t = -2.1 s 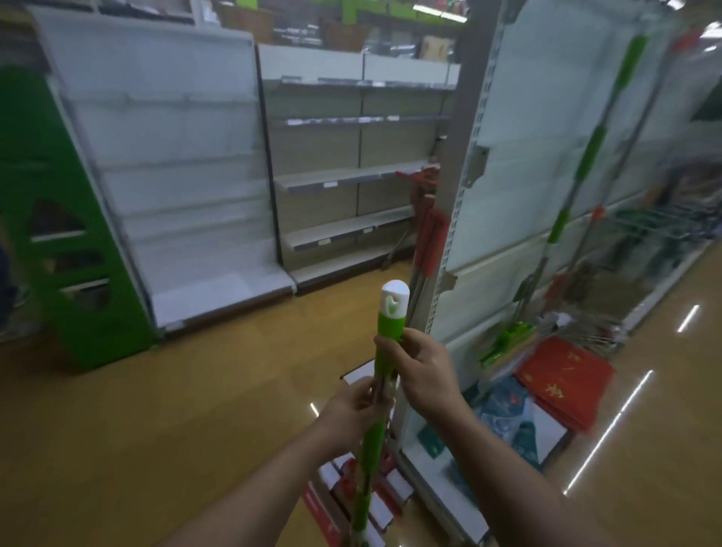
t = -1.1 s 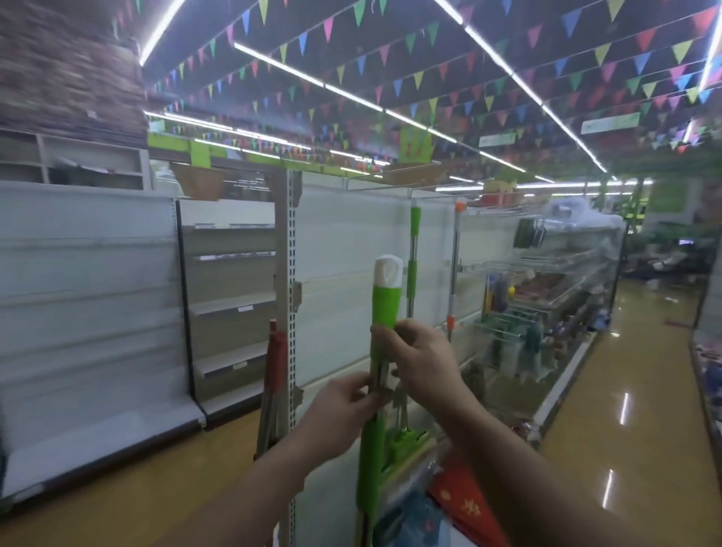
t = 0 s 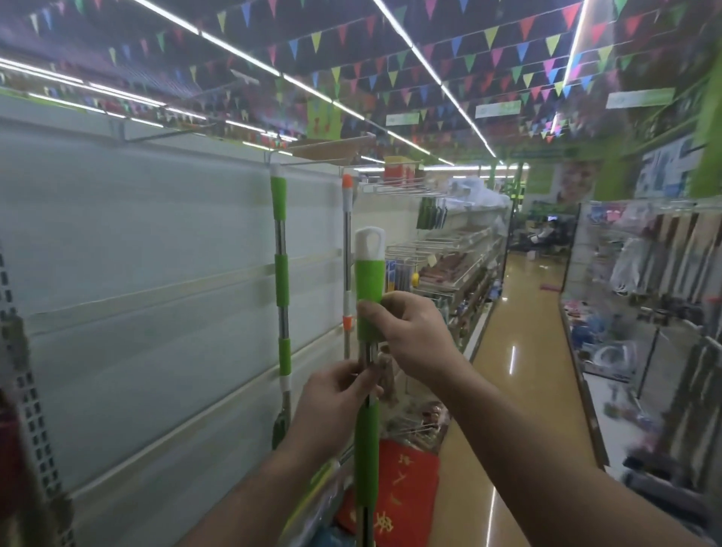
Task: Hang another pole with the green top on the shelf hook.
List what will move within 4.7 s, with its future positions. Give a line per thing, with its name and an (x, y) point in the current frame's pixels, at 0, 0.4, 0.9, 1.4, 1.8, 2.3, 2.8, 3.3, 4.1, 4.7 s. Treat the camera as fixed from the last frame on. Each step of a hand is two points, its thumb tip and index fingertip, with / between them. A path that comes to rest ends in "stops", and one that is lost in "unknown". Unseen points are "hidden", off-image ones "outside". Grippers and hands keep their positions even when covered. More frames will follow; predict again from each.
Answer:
mop with green-topped pole: (367, 434) (354, 356) (376, 305) (390, 279) (411, 259) (393, 258) (376, 256) (345, 258) (336, 259) (361, 430)
left hand: (382, 361)/(387, 371) (368, 308)/(370, 306) (357, 269)/(361, 278) (352, 247)/(355, 252) (367, 224)/(373, 229) (355, 226)/(359, 232) (346, 225)/(341, 231) (309, 235)/(302, 239) (301, 234)/(296, 246) (301, 279)/(294, 265)
right hand: (361, 297)/(361, 316) (354, 264)/(351, 272) (350, 239)/(348, 249) (352, 214)/(342, 217) (372, 189)/(363, 192) (355, 193)/(344, 196) (331, 197)/(325, 205) (300, 199)/(300, 204) (290, 203)/(293, 213) (309, 276)/(314, 284)

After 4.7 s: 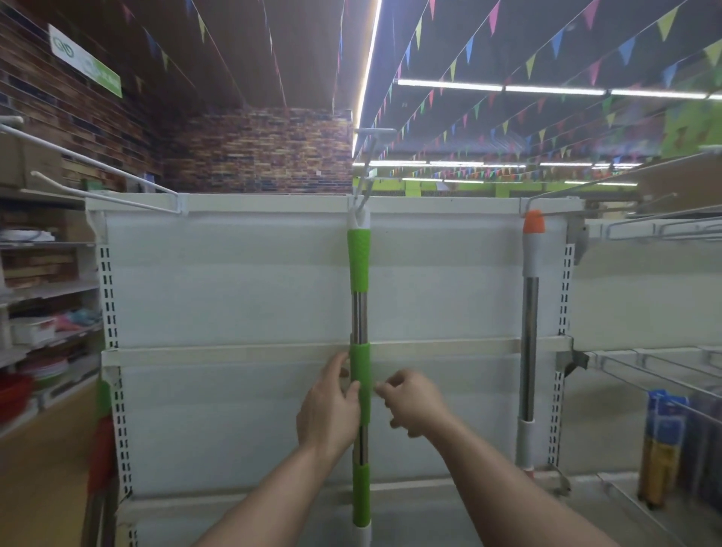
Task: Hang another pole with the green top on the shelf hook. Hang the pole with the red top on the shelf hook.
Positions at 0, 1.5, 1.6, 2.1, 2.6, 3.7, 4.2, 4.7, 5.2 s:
mop with red-topped pole: (96, 496) (96, 496) (96, 496) (96, 496) (96, 496) outside outside outside outside
left hand: (357, 381)/(353, 356) outside outside outside (6, 533)/(7, 529) outside/(79, 545) outside outside outside
right hand: (375, 380)/(384, 394) outside outside outside (71, 519)/(98, 518) (75, 486)/(93, 489) outside/(2, 499) outside outside

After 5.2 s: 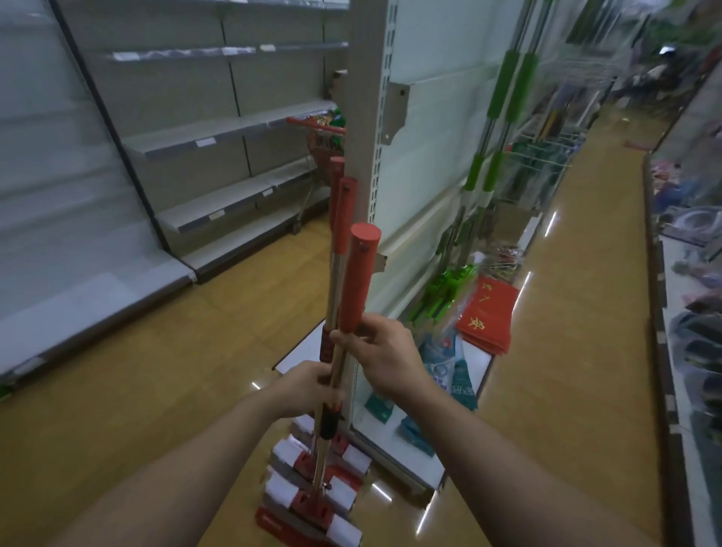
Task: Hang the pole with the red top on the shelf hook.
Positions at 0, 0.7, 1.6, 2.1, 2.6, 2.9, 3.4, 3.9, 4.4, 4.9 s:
mop with red-topped pole: (331, 415) (495, 422) (696, 303) (662, 230) (629, 196) (635, 186) (655, 164) (638, 161) (611, 159) (573, 176)
left hand: (341, 395)/(337, 397) (533, 371)/(533, 373) outside (704, 166)/(696, 175) (645, 144)/(640, 155) (644, 127)/(639, 129) (668, 87)/(657, 100) (656, 80)/(642, 92) (628, 74)/(608, 95) (583, 72)/(565, 96)
right hand: (335, 329)/(337, 328) (573, 274)/(552, 269) outside outside (717, 37)/(693, 55) outside/(709, 28) outside outside outside outside

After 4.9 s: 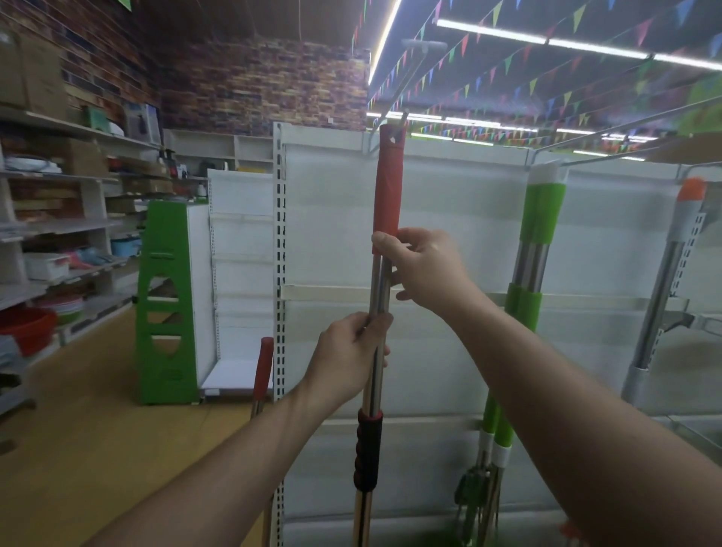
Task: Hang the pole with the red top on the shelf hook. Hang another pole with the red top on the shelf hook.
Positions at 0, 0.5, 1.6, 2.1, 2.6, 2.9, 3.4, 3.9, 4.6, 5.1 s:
mop with red-topped pole: (369, 429) (355, 406) (357, 380) stops
left hand: (383, 311)/(387, 331) (373, 296)/(376, 315) (370, 282)/(372, 302) (368, 280)/(367, 308) (365, 311)/(366, 324) (365, 320)/(362, 340) (336, 418)/(336, 423) (262, 523)/(263, 531) (110, 538)/(113, 541) (88, 484)/(92, 484)
right hand: (374, 231)/(373, 252) (365, 228)/(364, 246) (361, 222)/(361, 237) (359, 221)/(359, 236) (359, 221)/(360, 234) (366, 269)/(367, 269) (389, 416)/(385, 422) (342, 510)/(343, 510) (194, 523)/(200, 515) (185, 458)/(200, 452)

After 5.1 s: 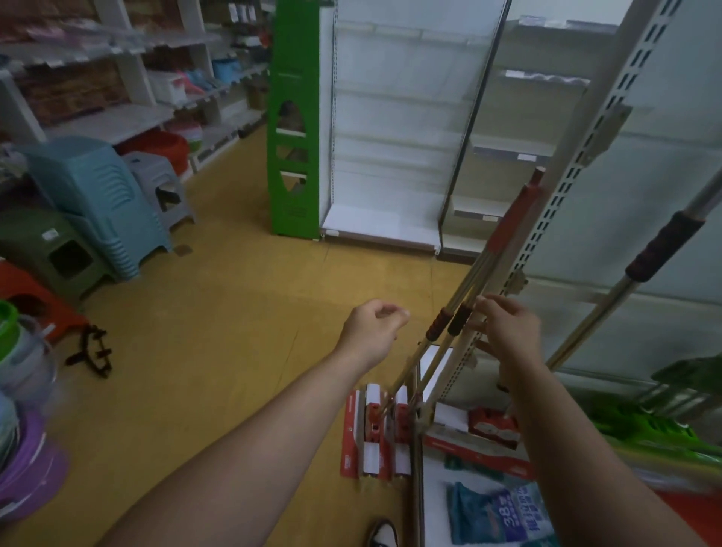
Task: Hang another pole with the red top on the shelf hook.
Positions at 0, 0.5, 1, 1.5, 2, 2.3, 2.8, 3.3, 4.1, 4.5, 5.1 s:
mop with red-topped pole: (439, 325) (439, 325) (439, 325) (432, 313) (413, 320) (406, 320) (410, 309) (444, 317) (570, 380) (703, 378) outside
left hand: (405, 305)/(402, 305) (443, 256)/(443, 257) (455, 264)/(463, 257) (449, 278)/(467, 270) (434, 287)/(426, 289) (426, 287)/(419, 285) (434, 254)/(438, 272) (458, 269)/(457, 279) (649, 325)/(639, 345) outside outside
right hand: (482, 299)/(483, 295) (475, 267)/(490, 270) (474, 252)/(485, 256) (471, 245)/(470, 251) (435, 245)/(439, 249) (427, 246)/(427, 250) (449, 217)/(450, 220) (471, 210)/(475, 210) outside outside outside

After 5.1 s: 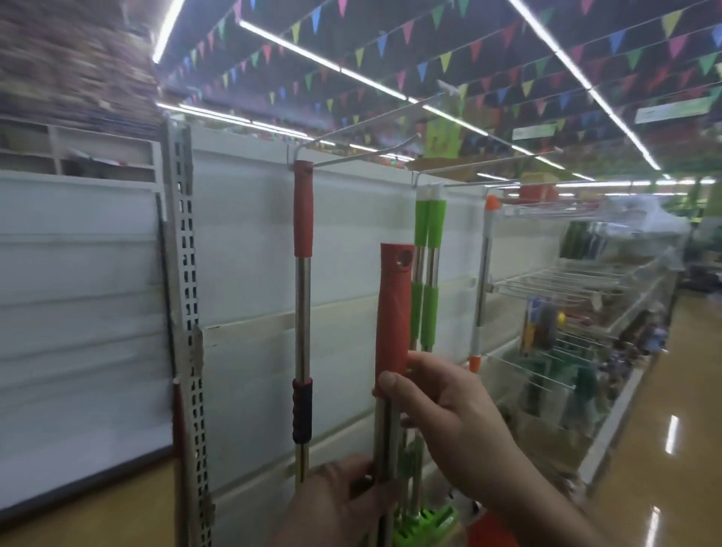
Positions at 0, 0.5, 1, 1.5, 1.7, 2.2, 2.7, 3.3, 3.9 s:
mop with red-topped pole: (387, 451) (452, 427) (477, 426) (469, 408) (460, 408) (430, 403) (398, 389) (357, 375) (338, 371)
left hand: (408, 481)/(410, 479) (454, 442)/(443, 463) (472, 386)/(446, 422) (467, 346)/(433, 381) (462, 336)/(422, 372) (423, 325)/(404, 361) (394, 325)/(385, 349) (354, 311)/(339, 330) (333, 304)/(322, 321)
right hand: (383, 372)/(376, 372) (444, 342)/(436, 342) (451, 293)/(449, 303) (443, 252)/(433, 267) (434, 243)/(428, 261) (405, 241)/(398, 256) (374, 247)/(366, 262) (338, 245)/(332, 261) (319, 241)/(321, 259)

